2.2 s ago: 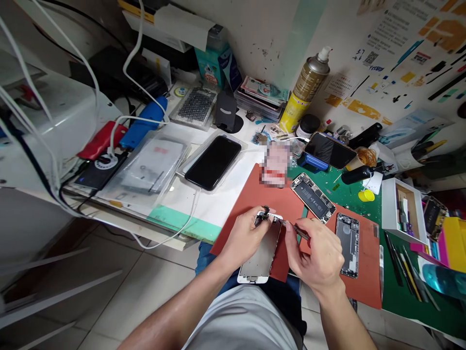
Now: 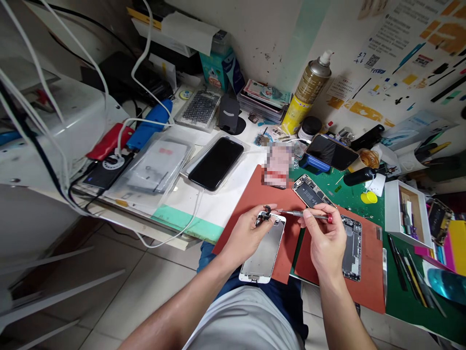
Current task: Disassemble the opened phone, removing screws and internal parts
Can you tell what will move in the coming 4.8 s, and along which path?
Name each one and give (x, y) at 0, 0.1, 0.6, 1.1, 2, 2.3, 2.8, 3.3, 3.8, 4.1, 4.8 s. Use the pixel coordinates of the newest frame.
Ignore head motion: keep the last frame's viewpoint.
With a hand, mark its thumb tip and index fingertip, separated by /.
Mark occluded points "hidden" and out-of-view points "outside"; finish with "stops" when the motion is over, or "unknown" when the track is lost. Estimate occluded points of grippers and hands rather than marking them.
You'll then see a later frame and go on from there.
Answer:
silver precision screwdriver with red cap: (304, 215) (306, 215) (299, 230) (297, 229) (295, 230) (293, 229) (293, 228) (293, 227) (292, 226) (292, 227) (303, 229)
right hand: (306, 213)/(315, 209) (308, 215)/(317, 210) (297, 233)/(308, 224) (297, 232)/(306, 222) (290, 228)/(294, 226) (291, 227)/(290, 222) (290, 227)/(292, 217) (288, 224)/(291, 222) (288, 222)/(293, 223) (285, 221)/(290, 227) (301, 223)/(307, 226)

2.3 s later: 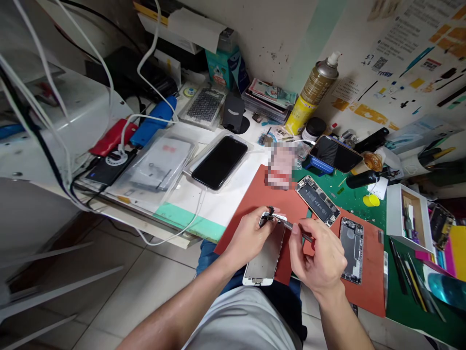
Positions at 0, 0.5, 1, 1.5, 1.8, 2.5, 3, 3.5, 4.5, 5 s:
silver precision screwdriver with red cap: (298, 230) (297, 229) (297, 229) (297, 227) (296, 228) (308, 231) (306, 230) (302, 230) (318, 232) (309, 233)
right hand: (295, 228)/(295, 223) (294, 228)/(297, 218) (292, 225)/(296, 223) (292, 223)/(298, 224) (290, 222)/(295, 229) (305, 224)/(311, 228) (303, 224)/(309, 227) (297, 226)/(301, 229) (314, 226)/(323, 228) (308, 228)/(313, 231)

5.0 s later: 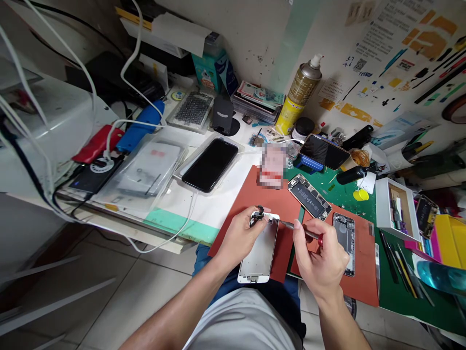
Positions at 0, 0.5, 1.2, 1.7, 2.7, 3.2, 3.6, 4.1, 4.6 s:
white phone screen assembly: (258, 249) (258, 250) (258, 250) (261, 242) (259, 231) stops
silver precision screwdriver with red cap: (300, 229) (296, 230) (295, 229) (329, 236) (306, 219) (289, 215) (287, 215) (287, 216) (292, 222)
left hand: (271, 215)/(271, 213) (271, 215)/(271, 212) (270, 215)/(270, 211) (270, 211)/(265, 202) (256, 217)/(258, 215) (260, 226)/(261, 220) (259, 225)/(261, 226) stops
right hand: (299, 225)/(303, 227) (291, 229)/(294, 229) (289, 223)/(293, 228) (324, 228)/(332, 234) (308, 208)/(315, 212) (291, 204)/(298, 209) (290, 204)/(295, 210) (289, 206)/(295, 212) (290, 215)/(300, 217)

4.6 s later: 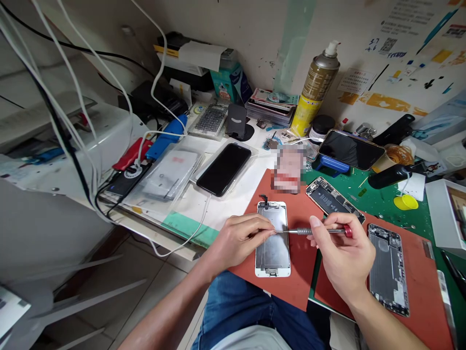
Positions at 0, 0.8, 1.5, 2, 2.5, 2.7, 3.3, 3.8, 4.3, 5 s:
silver precision screwdriver with red cap: (313, 231) (312, 233) (320, 227) (313, 291) (306, 288) (306, 288) (317, 284) (322, 276) (321, 277) (321, 284)
left hand: (272, 233)/(275, 233) (272, 233)/(275, 233) (262, 244)/(276, 240) (268, 288)/(284, 267) (270, 289)/(283, 269) (270, 289)/(283, 267) (269, 284)/(279, 267) stops
right hand: (310, 222)/(323, 226) (307, 226)/(320, 231) (320, 222)/(332, 226) (307, 283)/(311, 289) (302, 278)/(304, 286) (302, 279)/(303, 285) (315, 289)/(316, 286) (323, 282)/(330, 275) (323, 283)/(329, 275) (320, 293)/(322, 284)

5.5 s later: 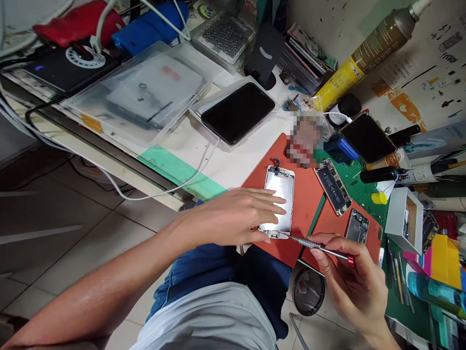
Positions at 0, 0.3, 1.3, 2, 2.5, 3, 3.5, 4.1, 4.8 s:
silver precision screwdriver with red cap: (320, 249) (318, 251) (307, 247) (303, 241) (304, 241) (305, 245) (308, 244) (350, 186) (336, 191)
left hand: (271, 242)/(281, 229) (271, 243)/(279, 229) (272, 242)/(283, 231) (272, 239)/(286, 227) (269, 238)/(286, 228) (271, 240)/(283, 230) (270, 240)/(288, 230) (273, 204)/(278, 170) (284, 190)/(293, 181)
right hand: (317, 255)/(324, 251) (317, 257)/(317, 250) (303, 243)/(298, 242) (301, 237)/(298, 243) (303, 238)/(298, 242) (304, 239)/(296, 242) (304, 240)/(301, 242) (352, 180)/(356, 180) (347, 181)/(344, 184)

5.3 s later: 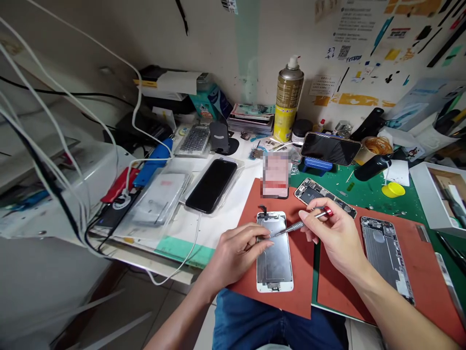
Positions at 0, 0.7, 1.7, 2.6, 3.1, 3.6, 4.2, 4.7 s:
silver precision screwdriver with red cap: (299, 225) (301, 228) (301, 231) (301, 230) (300, 230) (300, 210) (293, 208) (286, 207)
left hand: (270, 241)/(272, 236) (268, 241)/(269, 243) (268, 241)/(269, 241) (269, 241)/(270, 240) (272, 245)/(270, 239) (266, 263)/(278, 253) (266, 261)/(276, 255) (267, 261)/(275, 256)
right hand: (302, 212)/(308, 211) (302, 218)/(309, 215) (300, 225)/(307, 220) (301, 227)/(307, 219) (301, 223)/(307, 218) (298, 209)/(302, 200) (290, 206)/(293, 201) (284, 212)/(277, 202)

